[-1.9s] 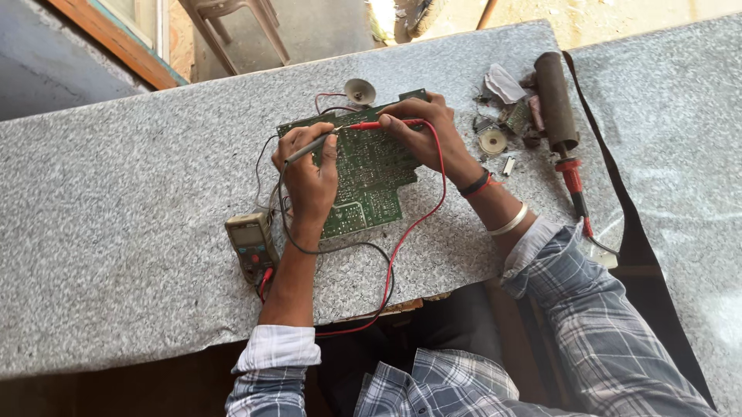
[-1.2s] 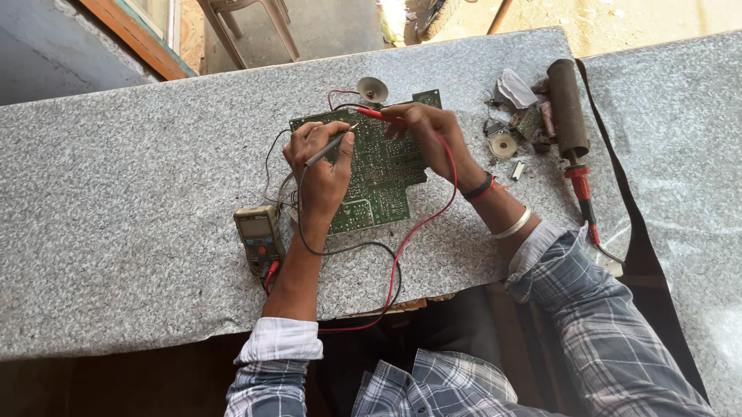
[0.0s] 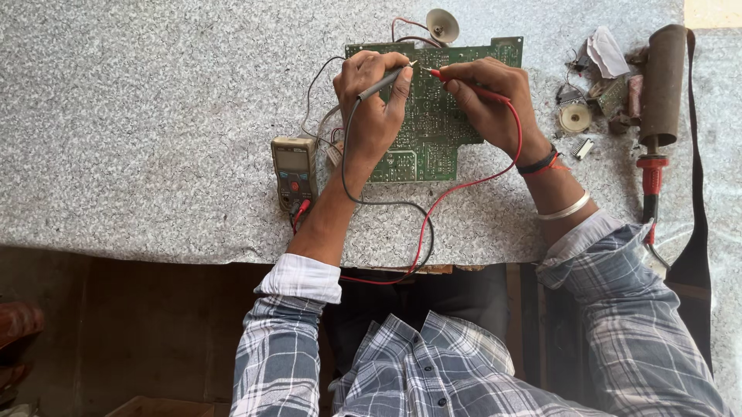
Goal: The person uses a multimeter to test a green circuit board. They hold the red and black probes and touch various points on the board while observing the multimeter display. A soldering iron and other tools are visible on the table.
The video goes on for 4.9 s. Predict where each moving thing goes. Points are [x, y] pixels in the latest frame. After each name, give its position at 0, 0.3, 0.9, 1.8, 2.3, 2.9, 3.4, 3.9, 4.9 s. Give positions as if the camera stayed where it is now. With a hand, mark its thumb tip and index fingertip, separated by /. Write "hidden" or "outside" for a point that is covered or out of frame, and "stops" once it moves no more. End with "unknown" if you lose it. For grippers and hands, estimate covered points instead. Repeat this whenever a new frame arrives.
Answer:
gray-black multimeter probe: [381, 83] [381, 83] [381, 84] [360, 78] [365, 78] [366, 78] [366, 78] [357, 82] [359, 81]
left hand: [413, 71]/[407, 65] [412, 72]/[407, 66] [413, 71]/[407, 65] [394, 62]/[390, 64] [399, 63]/[394, 62] [401, 63]/[397, 63] [401, 63]/[395, 64] [391, 66]/[388, 66] [394, 67]/[388, 70]

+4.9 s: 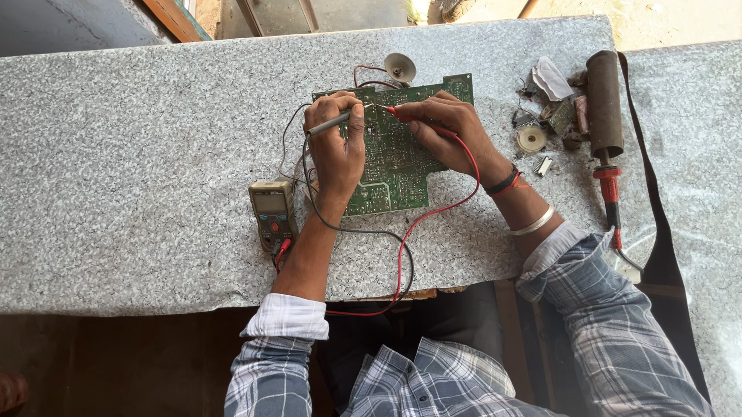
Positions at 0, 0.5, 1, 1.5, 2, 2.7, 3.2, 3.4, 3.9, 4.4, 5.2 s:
gray-black multimeter probe: [332, 122] [333, 122] [335, 123] [337, 124] [337, 124] [334, 123] [329, 125] [326, 128] [351, 140] stops
left hand: [363, 106]/[358, 109] [364, 106]/[359, 108] [367, 108]/[361, 109] [368, 108]/[363, 108] [366, 110]/[362, 109] [365, 110]/[361, 111] [361, 111]/[357, 113] [358, 112]/[354, 113] [388, 137]/[390, 126] [398, 150]/[395, 124] [393, 141]/[391, 126]

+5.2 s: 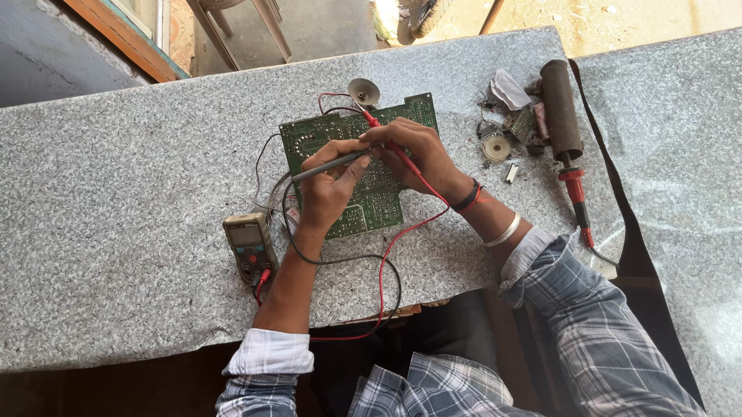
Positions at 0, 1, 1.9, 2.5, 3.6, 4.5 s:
gray-black multimeter probe: [327, 166] [337, 173] [349, 174] [339, 180] [331, 181] [333, 184]
left hand: [368, 160]/[365, 146] [374, 160]/[371, 150] [382, 161]/[375, 150] [379, 163]/[369, 160] [370, 156]/[377, 148] [372, 160]/[377, 150]
right hand: [375, 152]/[367, 136] [384, 155]/[373, 140] [392, 159]/[375, 140] [378, 161]/[377, 133] [373, 160]/[375, 128] [368, 167]/[370, 142]

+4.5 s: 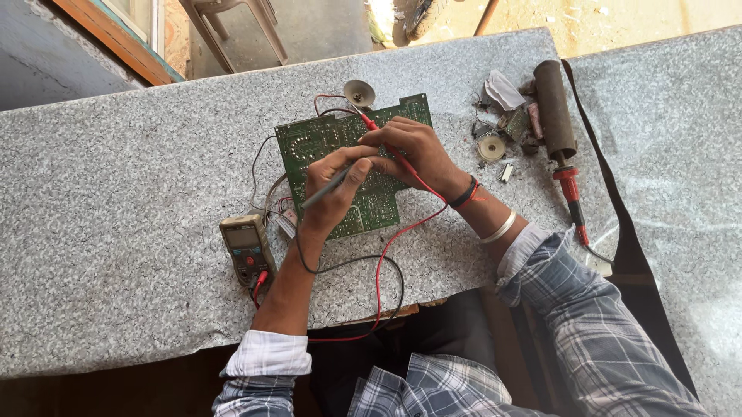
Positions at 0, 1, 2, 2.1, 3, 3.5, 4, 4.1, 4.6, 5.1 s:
red multimeter probe: [384, 141] [380, 156] [380, 155] [381, 156] [410, 102] [402, 114] [385, 128] stops
gray-black multimeter probe: [329, 185] [323, 182] [326, 183] [326, 184] [275, 178] [335, 189] [372, 204] stops
left hand: [368, 161]/[373, 152] [370, 159]/[362, 183] [366, 174]/[370, 167] [367, 174]/[371, 165] [244, 164]/[302, 124] [339, 168]/[368, 121] [405, 181]/[393, 129] [404, 181]/[392, 130] [405, 180]/[395, 134] [400, 177]/[392, 138]
right hand: [364, 168]/[366, 143] [365, 183]/[364, 155] [365, 179]/[363, 155] [365, 179]/[364, 155] [451, 90]/[398, 65] [445, 102]/[399, 62] [421, 113]/[394, 67] [420, 117]/[392, 68] [417, 122]/[386, 73] [416, 113]/[364, 106]

